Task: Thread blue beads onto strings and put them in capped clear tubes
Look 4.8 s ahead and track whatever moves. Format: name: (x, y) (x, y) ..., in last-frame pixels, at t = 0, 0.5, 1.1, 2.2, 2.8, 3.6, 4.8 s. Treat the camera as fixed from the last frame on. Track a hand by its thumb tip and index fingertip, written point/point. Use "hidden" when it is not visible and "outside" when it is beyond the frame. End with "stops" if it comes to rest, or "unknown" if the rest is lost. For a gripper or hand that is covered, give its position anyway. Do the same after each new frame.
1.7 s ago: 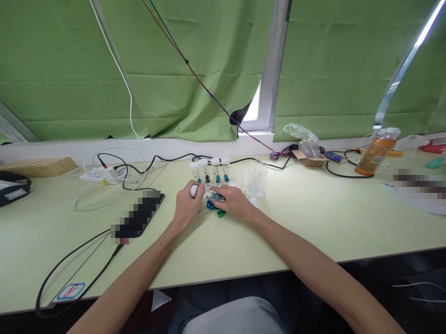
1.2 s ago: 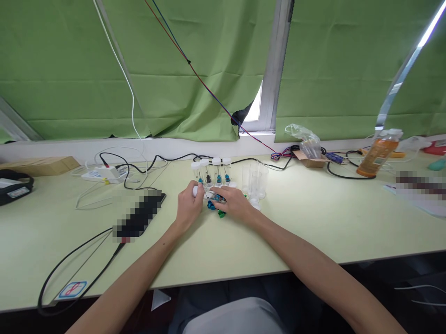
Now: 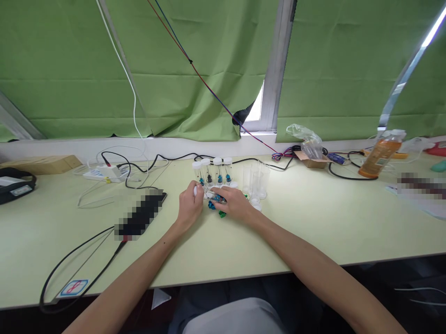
left hand: (199, 185)/(201, 194) (200, 186)/(201, 193) (200, 183)/(203, 192) (208, 186)/(204, 185) (200, 184)/(201, 188) (198, 184)/(200, 189) (186, 182)/(200, 183)

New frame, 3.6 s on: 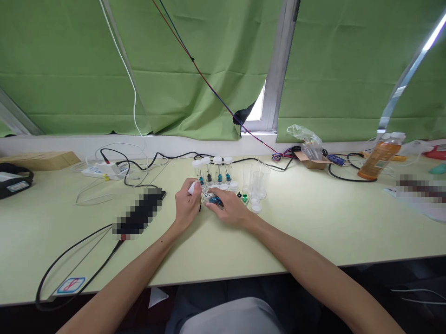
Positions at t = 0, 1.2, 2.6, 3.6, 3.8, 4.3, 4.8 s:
left hand: (198, 182)/(200, 188) (186, 180)/(200, 182) (200, 185)/(204, 175) stops
right hand: (206, 204)/(206, 193) (205, 203)/(204, 192) (207, 198)/(208, 202) (208, 197)/(210, 204) stops

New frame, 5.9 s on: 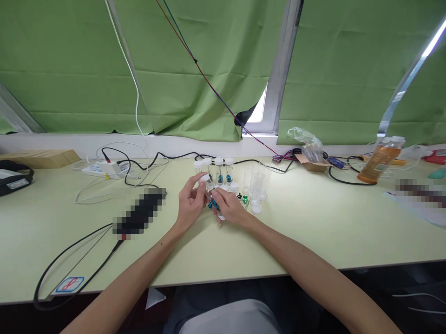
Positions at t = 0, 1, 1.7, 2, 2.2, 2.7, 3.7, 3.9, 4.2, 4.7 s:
clear tube with white cap and blue beads: (210, 194) (184, 175) (188, 178) stops
left hand: (206, 184)/(208, 175) (183, 165)/(180, 158) (194, 176)/(183, 163) (193, 175)/(181, 163) (188, 174)/(180, 165) (211, 194)/(215, 195) (216, 198)/(219, 199) (216, 200)/(219, 201) (213, 198)/(221, 198) (213, 196)/(221, 196)
right hand: (213, 193)/(213, 204) (216, 191)/(214, 206) (214, 194)/(213, 208) (214, 193)/(213, 207) (216, 191)/(217, 205) (220, 191)/(217, 189) (228, 196)/(219, 191) (225, 197)/(218, 193) (222, 201)/(216, 196) (223, 201)/(217, 196)

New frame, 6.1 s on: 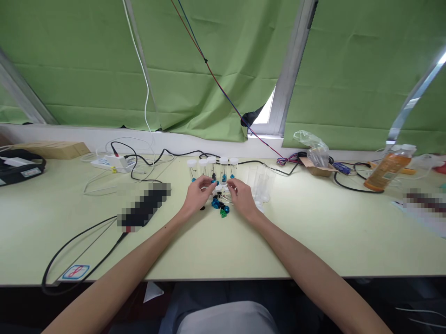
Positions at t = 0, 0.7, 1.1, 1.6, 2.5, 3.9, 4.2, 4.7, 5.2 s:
small blue bead: (217, 183) (216, 184) (215, 184) (215, 184) (220, 187) (224, 190) stops
left hand: (219, 183)/(214, 184) (220, 183)/(214, 184) (219, 182)/(215, 183) (218, 182)/(216, 182) (222, 187)/(224, 186) (224, 192)/(228, 190) stops
right hand: (230, 187)/(224, 184) (225, 197)/(224, 198) (226, 196)/(225, 199) (226, 193)/(224, 196) (222, 193)/(222, 192) (226, 184)/(225, 186) stops

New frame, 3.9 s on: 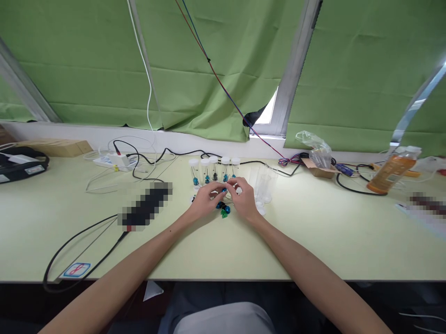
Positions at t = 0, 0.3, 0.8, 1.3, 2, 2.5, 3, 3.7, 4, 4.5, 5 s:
left hand: (225, 192)/(230, 190) (225, 191)/(229, 188) (225, 192)/(229, 189) (225, 191)/(228, 189) (224, 189)/(226, 187) (221, 185)/(221, 184) stops
right hand: (228, 184)/(226, 186) (229, 183)/(228, 186) (228, 184)/(227, 187) (227, 184)/(226, 187) (229, 182)/(226, 186) (228, 192)/(224, 193) (226, 197)/(221, 197) (229, 200)/(227, 203) (230, 201)/(228, 203) (231, 200)/(228, 201) (230, 195)/(227, 198)

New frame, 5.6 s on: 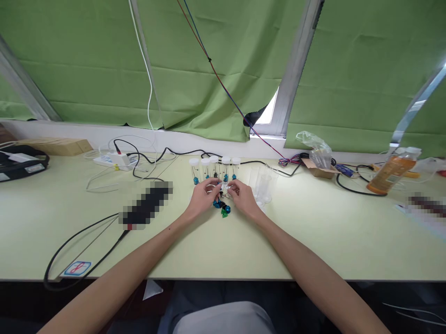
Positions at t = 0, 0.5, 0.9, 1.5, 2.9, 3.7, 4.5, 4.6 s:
left hand: (223, 185)/(223, 184) (223, 185)/(222, 184) (224, 185)/(223, 184) (224, 186)/(223, 185) (223, 189)/(221, 191) (225, 195)/(223, 195) (225, 189)/(222, 191) (224, 188)/(221, 190)

